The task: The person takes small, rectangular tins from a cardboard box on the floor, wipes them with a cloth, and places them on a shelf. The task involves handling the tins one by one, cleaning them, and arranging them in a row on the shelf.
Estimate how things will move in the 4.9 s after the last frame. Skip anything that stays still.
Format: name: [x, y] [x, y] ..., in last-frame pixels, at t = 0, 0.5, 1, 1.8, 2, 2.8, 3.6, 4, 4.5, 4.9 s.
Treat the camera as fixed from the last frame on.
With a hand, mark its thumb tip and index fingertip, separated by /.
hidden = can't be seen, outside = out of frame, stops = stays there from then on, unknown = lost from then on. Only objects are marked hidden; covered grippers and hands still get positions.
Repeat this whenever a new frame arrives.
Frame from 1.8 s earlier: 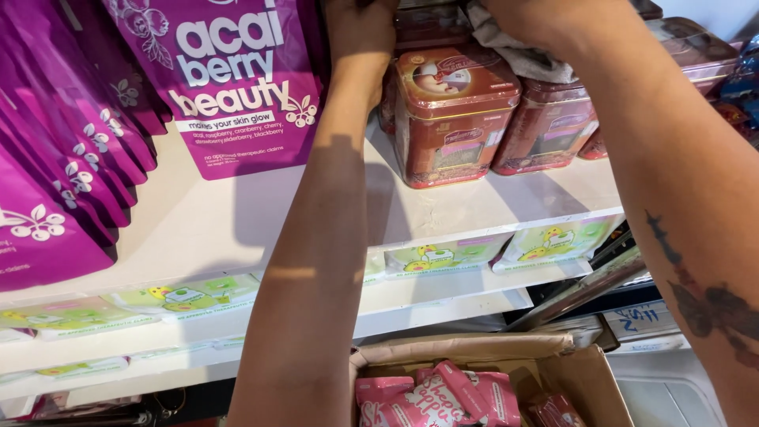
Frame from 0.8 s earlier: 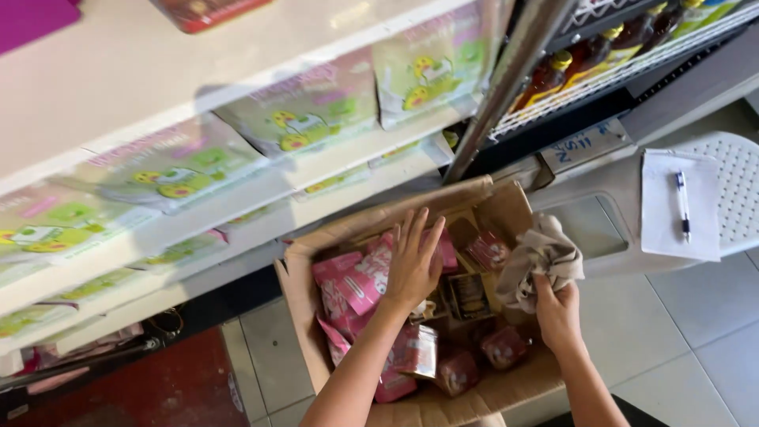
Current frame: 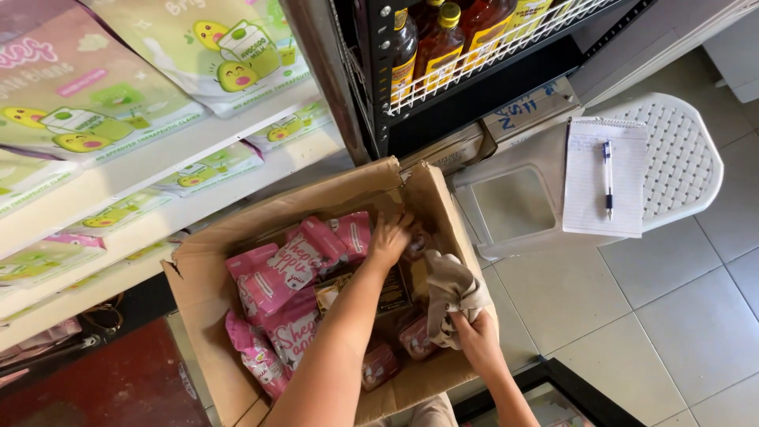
beige cloth: [453, 294] [462, 245] [326, 248] [267, 316] [310, 256] [393, 254] [351, 240] [398, 247] [346, 273] [409, 259]
reddish-brown rectangular tin: [415, 241] [381, 259] [352, 287] hidden hidden [328, 278] [324, 312] [325, 288] [348, 288] [364, 289]
left hand: [393, 242]/[420, 218] [368, 250]/[348, 224] [325, 252]/[337, 243] [269, 274]/[293, 256] [275, 287]/[278, 268] [316, 262]/[325, 259] [273, 282]/[352, 258] [259, 272]/[334, 245] [330, 251]/[364, 235] [319, 265]/[374, 255]
right hand: [453, 307]/[451, 306] [474, 250]/[466, 237] [315, 292]/[361, 273] [270, 359]/[297, 310] [304, 276]/[338, 261] [366, 248]/[364, 242] [331, 245]/[357, 239] [400, 220]/[382, 231] [318, 315]/[356, 272] [405, 242]/[403, 246]

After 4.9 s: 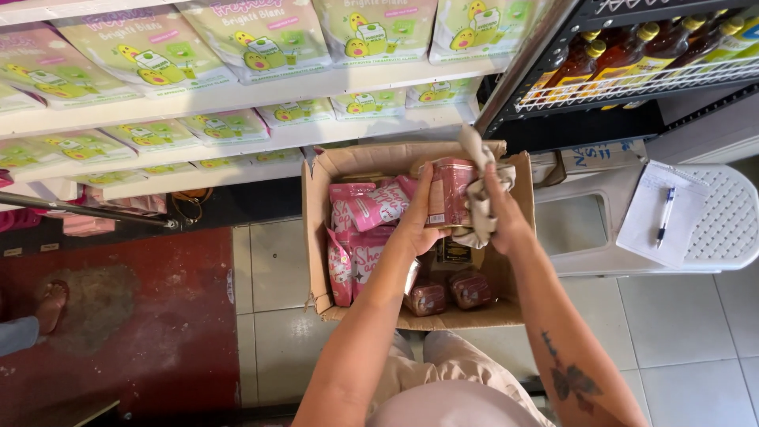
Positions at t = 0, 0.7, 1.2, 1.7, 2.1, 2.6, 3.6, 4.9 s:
beige cloth: [482, 190] [503, 201] [441, 164] [473, 181] [418, 160] [466, 197] [404, 131] [483, 158]
reddish-brown rectangular tin: [449, 193] [470, 202] [452, 194] [433, 185] [430, 178] [426, 169] [401, 190] [403, 177]
left hand: [424, 168]/[456, 181] [483, 196]/[463, 184] [460, 209]/[437, 164] [450, 208]/[413, 168] [397, 160]/[419, 164] [389, 147]/[419, 149] [363, 153]/[406, 150] [355, 158]/[411, 157]
right hand: [487, 171]/[476, 184] [520, 181]/[500, 178] [437, 170]/[465, 183] [461, 146]/[455, 153] [418, 165]/[429, 173] [463, 156]/[438, 166] [373, 149]/[406, 148] [492, 150]/[480, 153]

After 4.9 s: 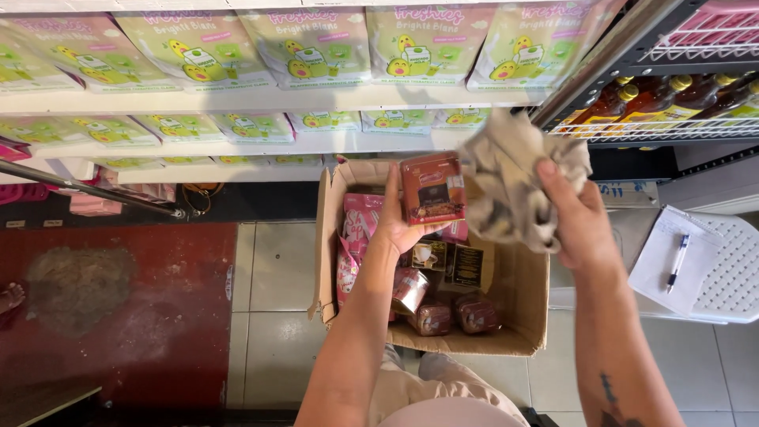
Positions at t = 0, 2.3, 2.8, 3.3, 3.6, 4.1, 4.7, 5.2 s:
beige cloth: [519, 178] hidden hidden outside [562, 193] [489, 284] [489, 262] [461, 174]
reddish-brown rectangular tin: [407, 289] [407, 289] [407, 289] [407, 289] [407, 289] [430, 294] [408, 266] [430, 241]

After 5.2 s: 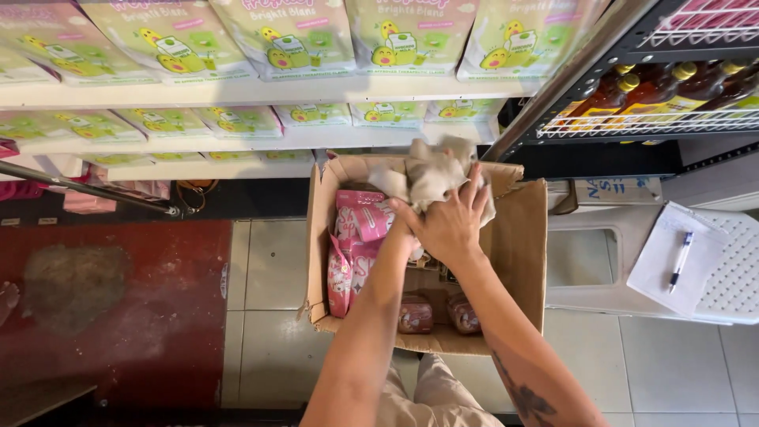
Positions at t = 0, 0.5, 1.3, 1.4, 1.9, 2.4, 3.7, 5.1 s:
beige cloth: [436, 176] [485, 195] [484, 161] [490, 194] [511, 202] [517, 123] [517, 173] [512, 220]
reddish-brown rectangular tin: [410, 243] [441, 196] [449, 196] [455, 198] [474, 185] [459, 172] [467, 184] [483, 181]
left hand: [418, 177]/[434, 185] [400, 170]/[435, 174] [432, 166]/[443, 172] [427, 164]/[452, 176] [457, 149]/[439, 156] [433, 135]/[475, 160] [450, 139]/[460, 165] [475, 135]/[478, 152]
right hand: [397, 208]/[421, 186] [491, 177]/[478, 182] [475, 157]/[485, 184] [497, 152]/[479, 177] [514, 162]/[486, 163] [490, 139]/[501, 158] [499, 161]/[492, 170] [534, 163]/[484, 156]

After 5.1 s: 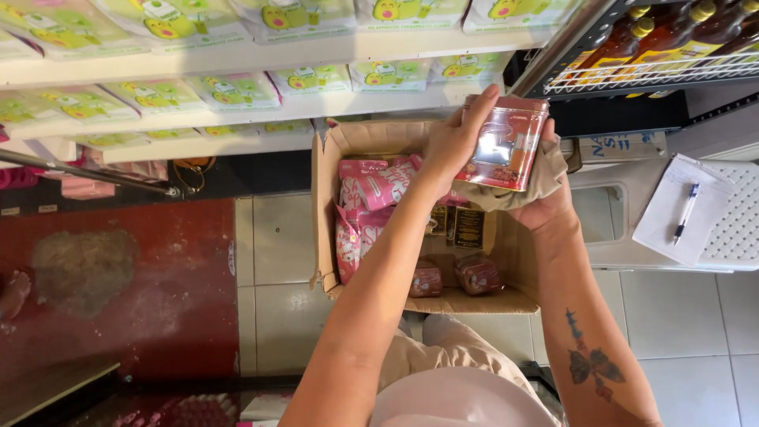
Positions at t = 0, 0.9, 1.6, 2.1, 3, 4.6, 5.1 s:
beige cloth: [530, 184] [615, 115] [557, 173] [567, 157] outside hidden hidden
reddish-brown rectangular tin: [504, 144] [526, 140] [506, 165] [517, 167] outside hidden hidden
left hand: [492, 95]/[491, 114] [511, 99]/[518, 115] [472, 115]/[511, 137] [520, 149]/[486, 111] outside unknown
right hand: [556, 122]/[500, 118] [599, 115]/[588, 118] [547, 135]/[510, 138] [573, 139]/[529, 129] outside unknown

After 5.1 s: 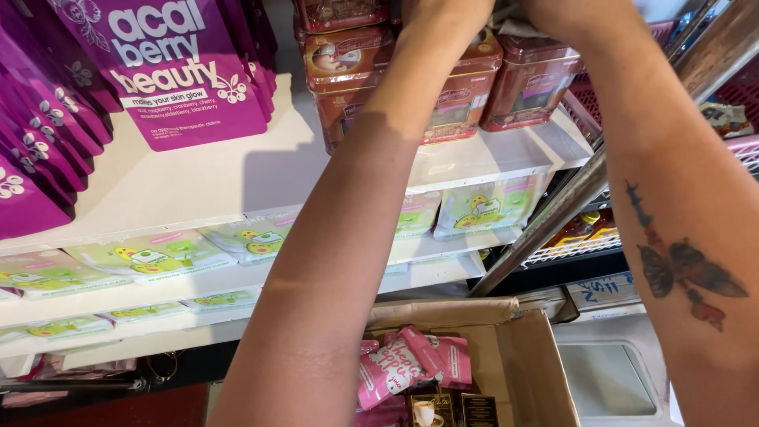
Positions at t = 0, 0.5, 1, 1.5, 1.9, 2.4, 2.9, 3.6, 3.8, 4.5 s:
beige cloth: hidden hidden [516, 323] [491, 412] outside outside outside outside outside [435, 411]

